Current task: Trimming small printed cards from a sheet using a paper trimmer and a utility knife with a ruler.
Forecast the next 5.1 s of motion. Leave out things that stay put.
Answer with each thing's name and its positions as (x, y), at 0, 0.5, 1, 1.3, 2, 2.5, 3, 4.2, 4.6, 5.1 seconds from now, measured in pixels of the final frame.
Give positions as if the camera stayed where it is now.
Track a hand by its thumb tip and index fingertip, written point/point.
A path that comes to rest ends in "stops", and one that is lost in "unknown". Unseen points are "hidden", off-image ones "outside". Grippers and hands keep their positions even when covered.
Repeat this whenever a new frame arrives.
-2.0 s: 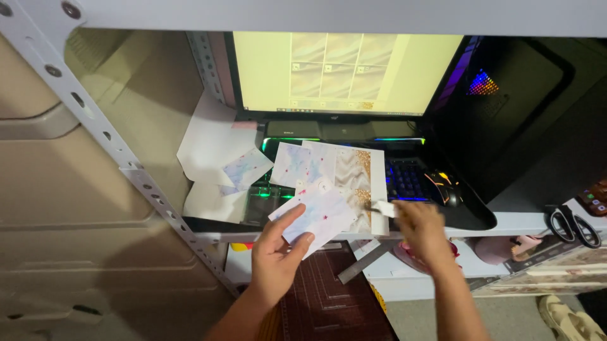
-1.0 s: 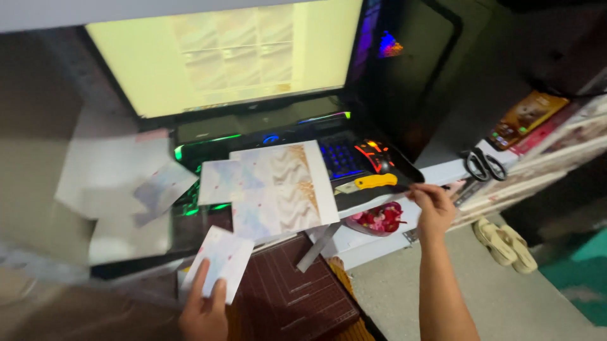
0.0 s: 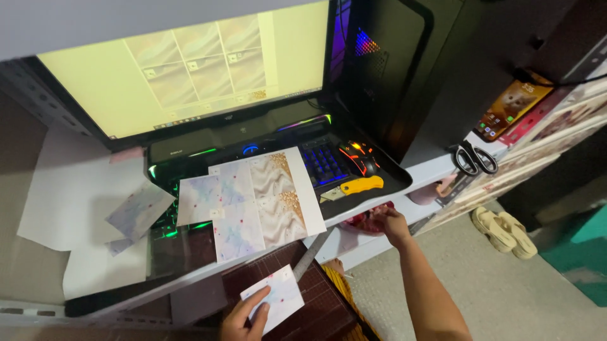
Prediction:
small pastel printed card: (273, 297) (270, 306) (308, 296) (304, 299) (298, 298) (290, 290) (292, 280) (278, 277) (283, 287) (281, 292)
pink flower keychain: hidden hidden (328, 266) (301, 271) (296, 280) (290, 274) (293, 306) (301, 268) (320, 253) (308, 261)
left hand: (266, 305)/(270, 291) (263, 313)/(266, 298) (307, 299)/(304, 284) (306, 290)/(303, 286) (300, 291)/(300, 282) (287, 285)/(284, 280) (287, 307)/(285, 304) (277, 292)/(276, 277) (281, 298)/(271, 280) (285, 293)/(272, 266)
right hand: (374, 215)/(375, 212) (379, 208)/(381, 203) (334, 262)/(325, 248) (310, 271)/(298, 256) (303, 279)/(293, 260) (310, 273)/(301, 266) (317, 281)/(311, 279) (314, 269)/(310, 262) (330, 266)/(327, 245) (310, 277)/(330, 266)

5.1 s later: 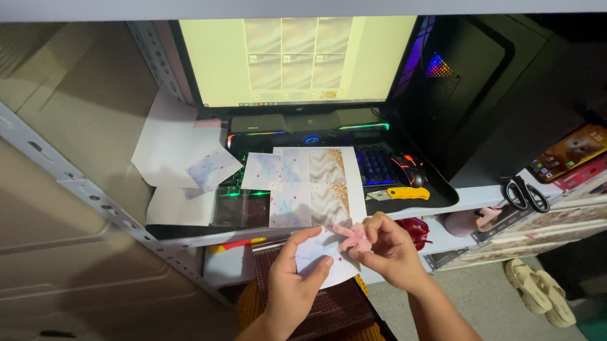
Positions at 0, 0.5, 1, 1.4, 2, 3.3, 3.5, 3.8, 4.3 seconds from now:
small pastel printed card: (325, 258) (325, 258) (321, 250) (321, 244) (321, 253) (345, 276) (329, 283) (327, 274) (328, 270)
pink flower keychain: (354, 238) (348, 240) (329, 249) (323, 281) (341, 297) (347, 240) (342, 247) stops
left hand: (329, 259)/(321, 234) (328, 257)/(322, 232) (324, 254)/(320, 232) (318, 249)/(304, 222) (317, 259)/(302, 219) (319, 280)/(338, 269) (321, 276)/(335, 268) (320, 270)/(332, 262) (339, 275)/(341, 257)
right hand: (353, 252)/(373, 246) (347, 254)/(368, 246) (342, 256)/(345, 238) (341, 248)/(335, 241) (342, 255)/(345, 224) (352, 257)/(347, 247) (347, 260)/(343, 254) (346, 261)/(345, 256) (343, 263)/(342, 256)

